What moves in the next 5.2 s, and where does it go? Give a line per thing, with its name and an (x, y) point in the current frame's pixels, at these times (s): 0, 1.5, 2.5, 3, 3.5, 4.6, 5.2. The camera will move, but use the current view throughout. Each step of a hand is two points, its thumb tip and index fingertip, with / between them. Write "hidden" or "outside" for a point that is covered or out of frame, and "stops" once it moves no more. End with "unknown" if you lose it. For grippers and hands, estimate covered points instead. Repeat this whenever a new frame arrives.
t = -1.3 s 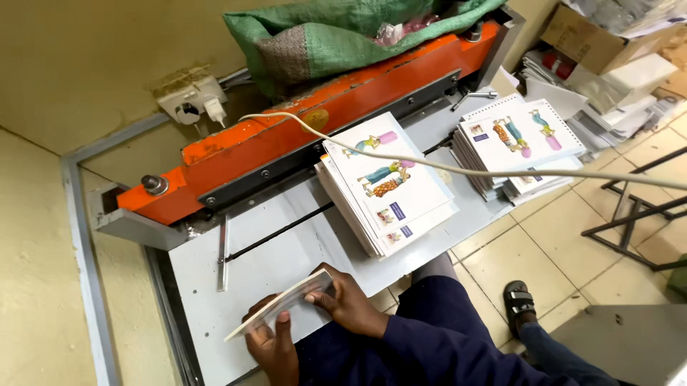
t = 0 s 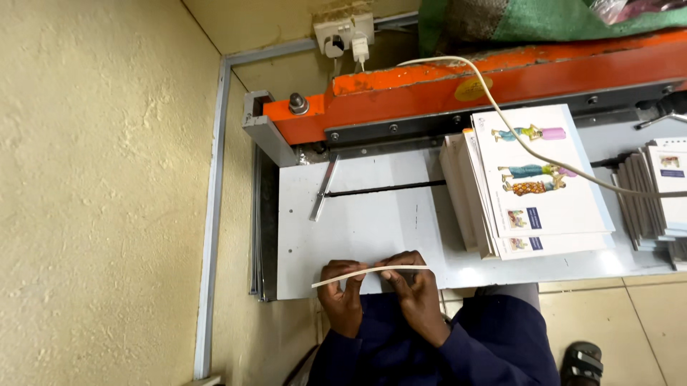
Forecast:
illustrated white paper booklet: (370, 272) (377, 192) (370, 182) (371, 182) (372, 182) (528, 254) outside
left hand: (360, 268)/(355, 271) (348, 217)/(350, 215) (342, 209)/(335, 194) (343, 209)/(336, 192) (344, 208)/(337, 191) (470, 316)/(474, 280) (369, 240)/(375, 234)
right hand: (382, 269)/(380, 268) (414, 215)/(408, 208) (404, 202)/(405, 184) (404, 202)/(406, 183) (408, 201)/(409, 182) (583, 323)/(579, 301) outside

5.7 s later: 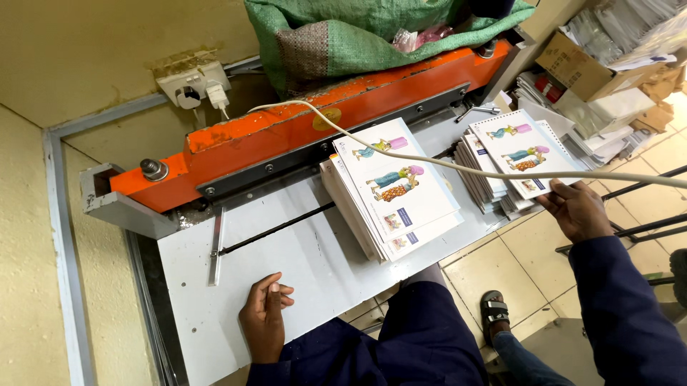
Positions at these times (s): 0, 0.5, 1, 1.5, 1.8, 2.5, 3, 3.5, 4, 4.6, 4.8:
illustrated white paper booklet: (520, 153) (504, 155) stops
illustrated white paper booklet: (393, 176) (393, 176) (393, 176) (397, 173) (390, 167) (369, 246) (282, 293) (293, 283) (293, 293) (304, 282) (304, 278)
left hand: (274, 285)/(280, 276) (274, 294)/(280, 284) (424, 226)/(409, 205) (424, 221)/(407, 204) (405, 200)/(400, 192) (303, 233)/(321, 210) (245, 321)/(243, 295) (261, 303)/(259, 302) (279, 302)/(274, 305) (287, 295)/(280, 298) (285, 294)/(278, 295)
right hand: (552, 184)/(557, 184) (579, 189)/(577, 205) (469, 203)/(458, 194) (473, 192)/(459, 186) (462, 163)/(427, 183) (385, 249)/(376, 239) (299, 293)/(288, 278) (311, 290)/(317, 289) (306, 293)/(310, 293) (311, 289)/(316, 278) (314, 285)/(318, 268)

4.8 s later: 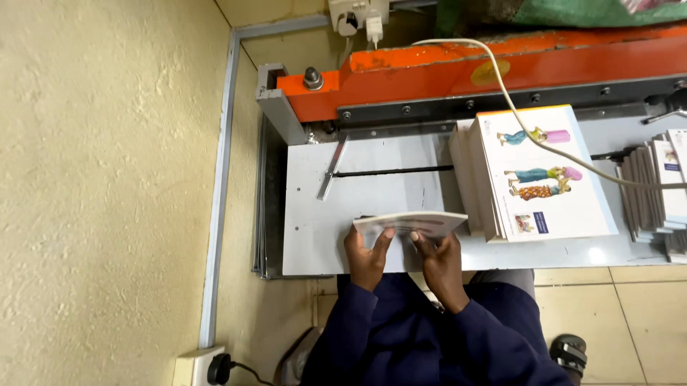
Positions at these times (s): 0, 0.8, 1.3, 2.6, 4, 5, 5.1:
illustrated white paper booklet: (409, 225) (408, 220) (388, 184) (381, 161) (383, 166) (429, 245) (464, 269)
left hand: (392, 230)/(384, 229) (392, 227)/(383, 221) (387, 191)/(374, 185) (350, 189)/(346, 175) (352, 193)/(346, 177) (378, 258)/(372, 243) (398, 269)/(396, 256)
right hand: (416, 235)/(424, 221) (415, 229)/(421, 225) (424, 219)/(419, 209) (414, 187)/(418, 170) (416, 192)/(420, 175) (494, 304)/(473, 274) (520, 310)/(497, 281)

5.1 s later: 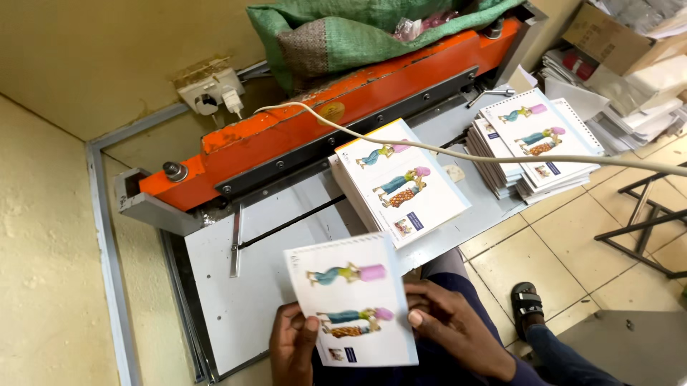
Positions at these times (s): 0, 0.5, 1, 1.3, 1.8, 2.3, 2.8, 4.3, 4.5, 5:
illustrated white paper booklet: (349, 303) (548, 213) (559, 126) stops
left hand: (315, 321)/(312, 307) (338, 283)/(348, 276) (310, 274)/(315, 269) (311, 276)/(316, 269) (312, 276)/(318, 271) (434, 251)/(432, 231) (434, 230)/(430, 188) (424, 210)/(418, 194) (425, 216)/(419, 199) (418, 210)/(417, 199)
right hand: (411, 316)/(392, 294) (601, 234)/(592, 211) (568, 141)/(581, 149) (573, 143)/(572, 148) (578, 152)/(573, 160) (442, 236)/(430, 199) (442, 220)/(439, 207) (441, 225)/(441, 212) (440, 221)/(442, 216) (466, 200)/(467, 194)

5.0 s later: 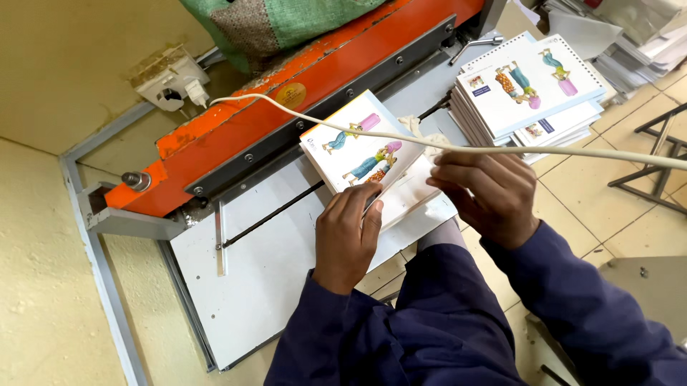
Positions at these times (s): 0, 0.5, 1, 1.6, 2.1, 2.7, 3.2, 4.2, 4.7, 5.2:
illustrated white paper booklet: (365, 153) (366, 158) (363, 156) (364, 158) (363, 158) (360, 158) (361, 160) (345, 270) (284, 275) (302, 274)
left hand: (379, 200)/(380, 185) (385, 206)/(384, 191) (382, 202)/(382, 189) (390, 209)/(382, 193) (382, 203)/(380, 189) (377, 203)/(380, 191) (395, 216)/(381, 193) (259, 283)/(287, 251) (226, 325)/(227, 291) (264, 300)/(266, 291)
right hand: (430, 183)/(430, 177) (413, 194)/(420, 192) (409, 204)/(409, 190) (408, 190)/(419, 191) (414, 195)/(413, 192) (409, 188)/(411, 182) (419, 169)/(429, 169) (349, 263)/(341, 244) (295, 271)/(292, 267) (304, 280)/(308, 277)

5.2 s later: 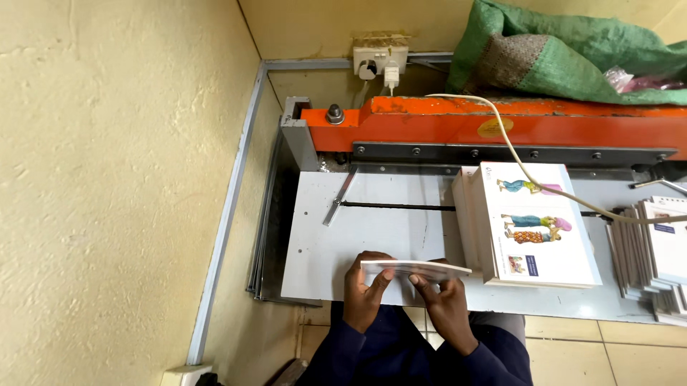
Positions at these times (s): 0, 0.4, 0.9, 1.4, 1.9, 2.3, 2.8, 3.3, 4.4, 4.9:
illustrated white paper booklet: (414, 269) (408, 274) (411, 272) (415, 264) (394, 211) (390, 204) (390, 195) (390, 194) (390, 194) (405, 217)
left hand: (391, 267)/(390, 262) (392, 269)/(392, 269) (400, 271)/(396, 270) (400, 269)/(392, 258) (379, 207)/(358, 209) (357, 228)/(352, 218) (358, 216)/(354, 204) (359, 215)/(354, 202) (360, 214)/(355, 200) (377, 245)/(362, 230)
right hand: (412, 275)/(411, 275) (416, 274)/(416, 277) (421, 274)/(420, 275) (421, 279)/(423, 271) (427, 243)/(424, 233) (420, 231)/(422, 219) (418, 218)/(423, 204) (419, 218)/(424, 202) (418, 219)/(424, 205) (436, 247)/(436, 228)

